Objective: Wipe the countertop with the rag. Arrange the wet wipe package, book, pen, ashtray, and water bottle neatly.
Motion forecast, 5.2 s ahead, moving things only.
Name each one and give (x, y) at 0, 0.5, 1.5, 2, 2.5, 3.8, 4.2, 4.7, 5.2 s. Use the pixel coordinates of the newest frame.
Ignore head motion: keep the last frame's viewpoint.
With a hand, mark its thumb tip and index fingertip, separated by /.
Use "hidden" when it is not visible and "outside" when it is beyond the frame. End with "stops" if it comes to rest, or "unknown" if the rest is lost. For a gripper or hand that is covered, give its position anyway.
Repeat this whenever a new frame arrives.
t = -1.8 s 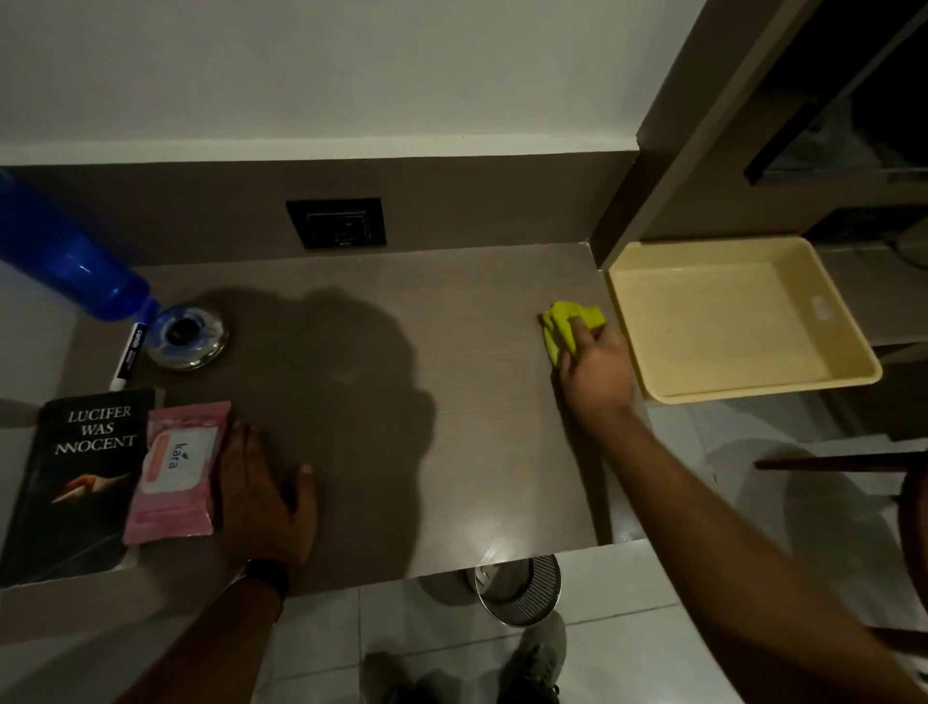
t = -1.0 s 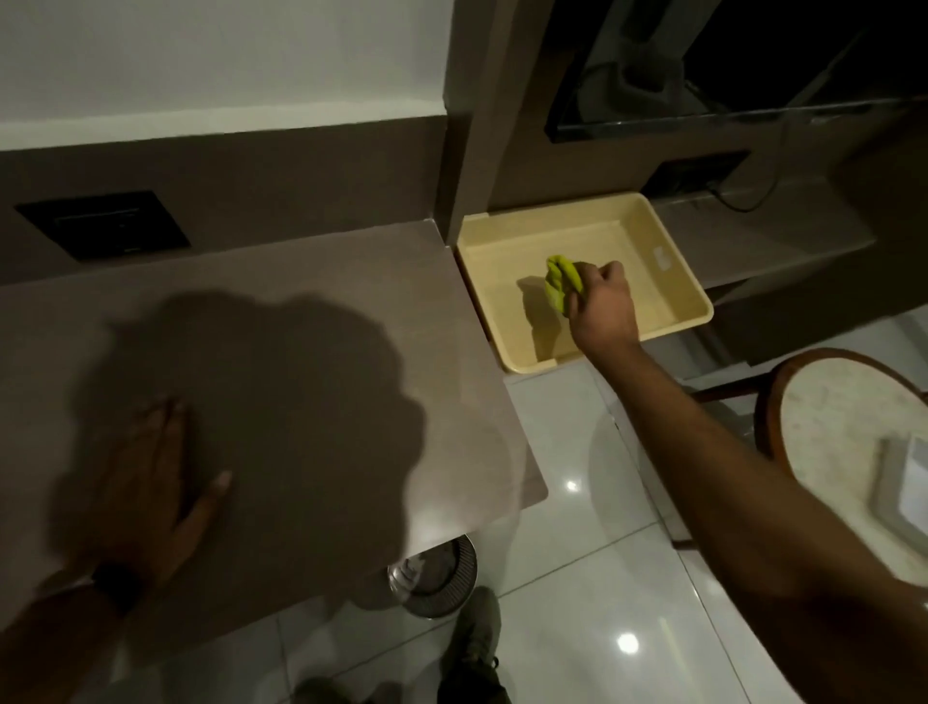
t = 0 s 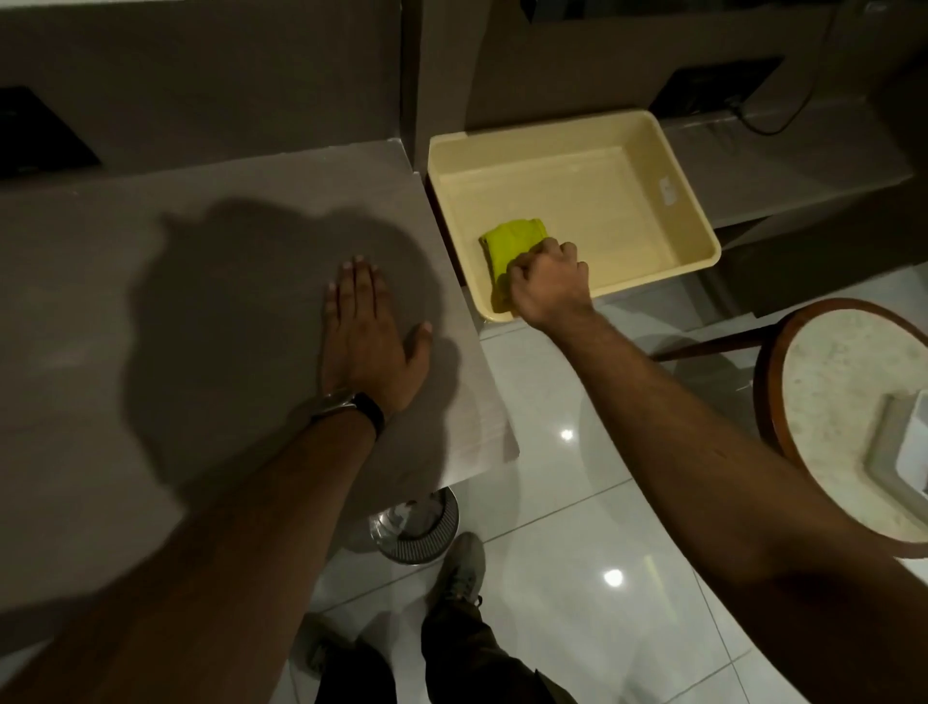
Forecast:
pink wet wipe package: outside outside outside (102, 321) (300, 336) (281, 342) stops
black paperback book: outside outside outside outside outside outside outside (71, 425) (151, 399)
left hand: (423, 319)/(369, 269) (217, 386)/(170, 331) outside (65, 370)/(36, 296) (324, 382)/(257, 336) outside outside (51, 457)/(8, 461) (129, 429)/(84, 409)
right hand: (519, 268)/(526, 275) (414, 413)/(415, 375) outside (165, 315)/(184, 326) (292, 271)/(291, 281) outside outside (108, 407)/(136, 391) (204, 370)/(214, 359)

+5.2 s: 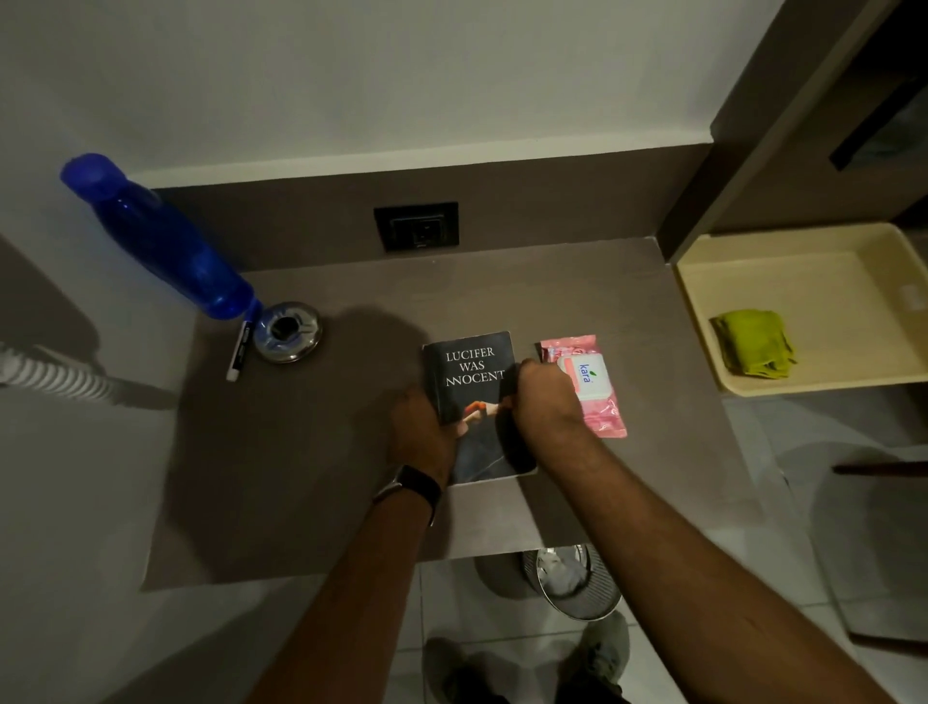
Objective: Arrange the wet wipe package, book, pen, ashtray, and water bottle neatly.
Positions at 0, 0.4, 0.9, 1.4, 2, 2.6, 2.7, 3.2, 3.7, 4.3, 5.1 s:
marker pen with blue cap: (242, 343) (242, 343) (242, 343) (246, 328) (383, 305) (481, 334) (480, 335) (467, 338) stops
round steel ashtray: (287, 332) (287, 332) (287, 332) (287, 332) (287, 332) (287, 332) (287, 332) (287, 332) (292, 327) (433, 301) (598, 275)
left hand: (466, 426)/(435, 406) (464, 429)/(437, 405) (471, 434)/(438, 411) (234, 350)/(212, 344) (351, 320)/(348, 317) (450, 339)/(451, 336) (448, 337)/(452, 331) (426, 336)/(422, 335) (330, 347)/(251, 323) (453, 333)/(418, 292) (500, 339)/(469, 310)
right hand: (517, 394)/(522, 387) (509, 405)/(521, 393) (506, 405)/(521, 392) (510, 406)/(522, 390) (508, 409)/(522, 390) (510, 405)/(521, 389) (508, 405)/(520, 389) (511, 408)/(521, 397) (512, 408)/(521, 399) (488, 310)/(508, 323) (607, 248)/(617, 274)

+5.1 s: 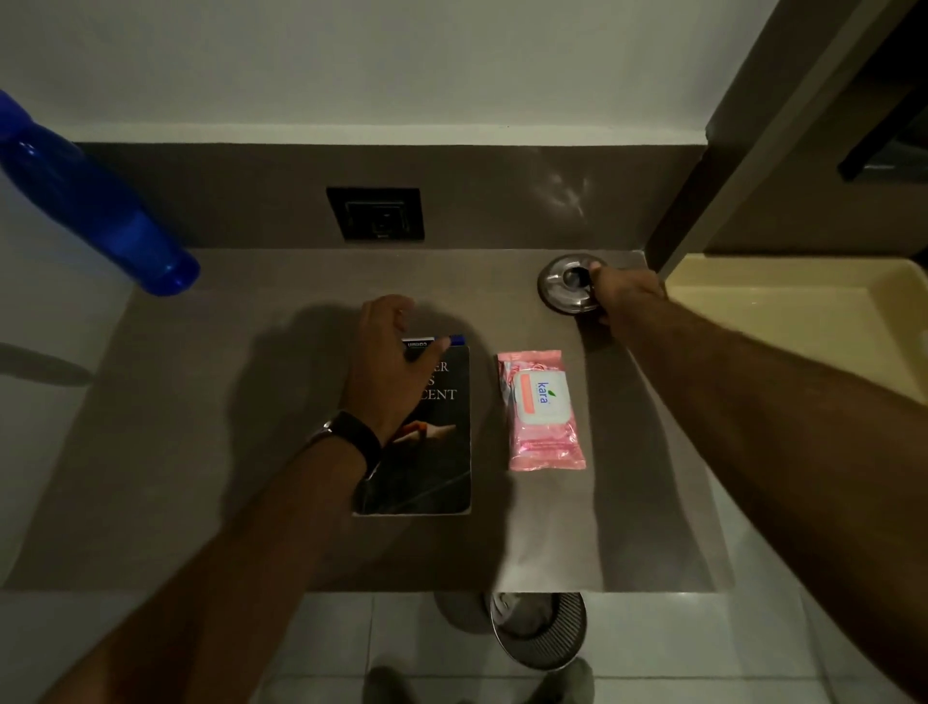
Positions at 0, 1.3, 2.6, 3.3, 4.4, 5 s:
blue water bottle: (90, 203) (90, 203) (362, 217) (302, 233) (391, 218) (387, 219)
left hand: (444, 343)/(414, 308) (393, 366)/(368, 323) (365, 277)/(348, 215) (321, 298)/(301, 244) (428, 402)/(392, 337) (437, 411)/(418, 349)
right hand: (584, 256)/(595, 286) (467, 302)/(491, 292) (301, 230)/(349, 171) (250, 256)/(296, 191) (363, 253)/(402, 175) (364, 257)/(401, 174)

